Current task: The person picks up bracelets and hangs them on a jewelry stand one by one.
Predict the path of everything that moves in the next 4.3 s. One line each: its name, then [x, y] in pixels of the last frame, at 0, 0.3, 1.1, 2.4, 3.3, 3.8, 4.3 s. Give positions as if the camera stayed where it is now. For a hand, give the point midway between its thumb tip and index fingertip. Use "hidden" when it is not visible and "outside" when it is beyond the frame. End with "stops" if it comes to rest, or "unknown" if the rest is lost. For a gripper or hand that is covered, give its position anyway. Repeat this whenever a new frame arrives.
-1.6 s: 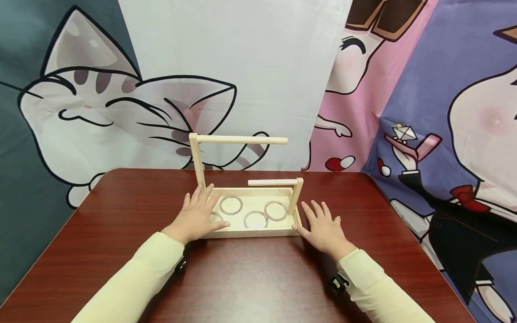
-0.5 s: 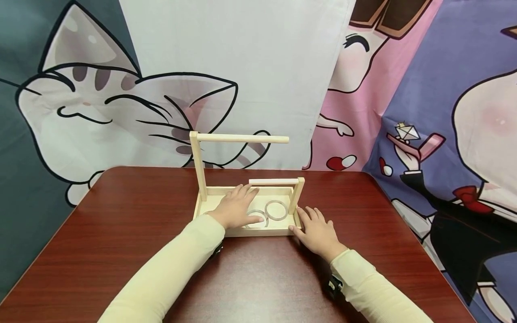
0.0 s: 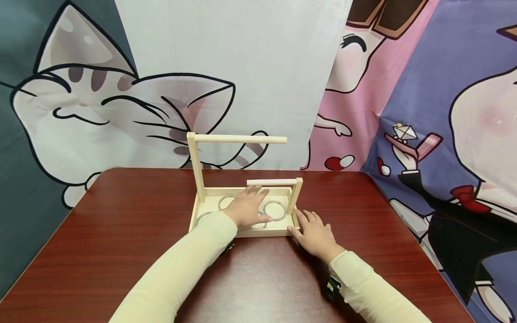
left hand: [269, 205] [271, 205] [280, 209] [278, 212] [278, 215] [277, 217] [272, 209]

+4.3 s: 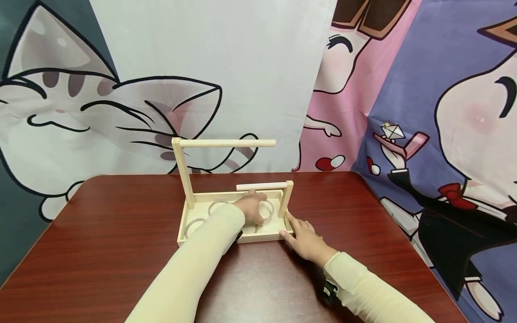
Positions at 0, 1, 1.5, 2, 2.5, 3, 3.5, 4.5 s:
pale pink bangle bracelet: [263, 211] [244, 206] [235, 206] [230, 202] [227, 201] [226, 199] [231, 194] [250, 188]
left hand: [264, 213] [245, 209] [235, 209] [232, 205] [230, 204] [230, 200] [232, 194] [250, 189]

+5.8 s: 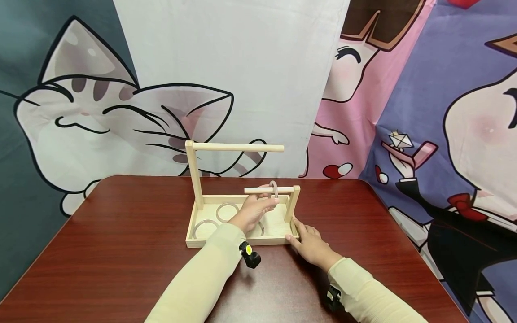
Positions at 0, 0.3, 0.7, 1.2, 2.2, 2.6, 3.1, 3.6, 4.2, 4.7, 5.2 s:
pale pink bangle bracelet: [274, 192] [277, 192] [282, 192] [286, 194] stops
left hand: [274, 193] [278, 192] [282, 192] [286, 195] [288, 198] [289, 198] [281, 201] [270, 206] [262, 214] [253, 222] [252, 225]

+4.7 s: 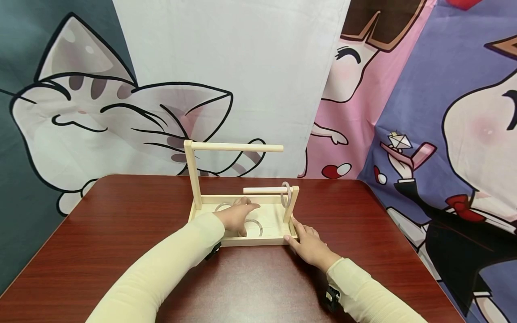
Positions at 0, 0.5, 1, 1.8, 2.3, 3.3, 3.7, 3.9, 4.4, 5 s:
pale pink bangle bracelet: [250, 229] [250, 229] [250, 229] [250, 229] [250, 228] [246, 221] [240, 217] [238, 215] [231, 209] [226, 204]
left hand: [251, 222] [250, 225] [250, 227] [248, 230] [247, 232] [244, 225] [239, 220] [237, 217] [231, 212] [226, 206]

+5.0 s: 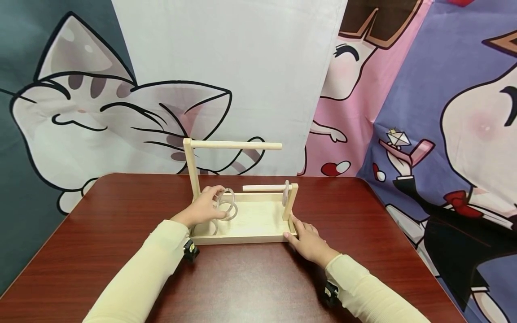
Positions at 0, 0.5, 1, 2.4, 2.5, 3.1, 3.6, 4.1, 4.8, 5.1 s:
pale pink bangle bracelet: [225, 202] [227, 198] [238, 194] [256, 192] [259, 192] [264, 192] stops
left hand: [225, 204] [228, 199] [238, 195] [257, 195] [259, 195] [266, 197] stops

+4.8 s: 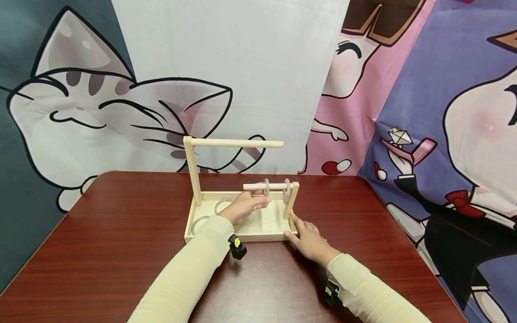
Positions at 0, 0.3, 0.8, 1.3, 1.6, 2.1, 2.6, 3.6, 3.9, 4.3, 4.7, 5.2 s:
left hand: [268, 196] [268, 196] [256, 195] [245, 204] [233, 205] [215, 210] [202, 214] [190, 222] stops

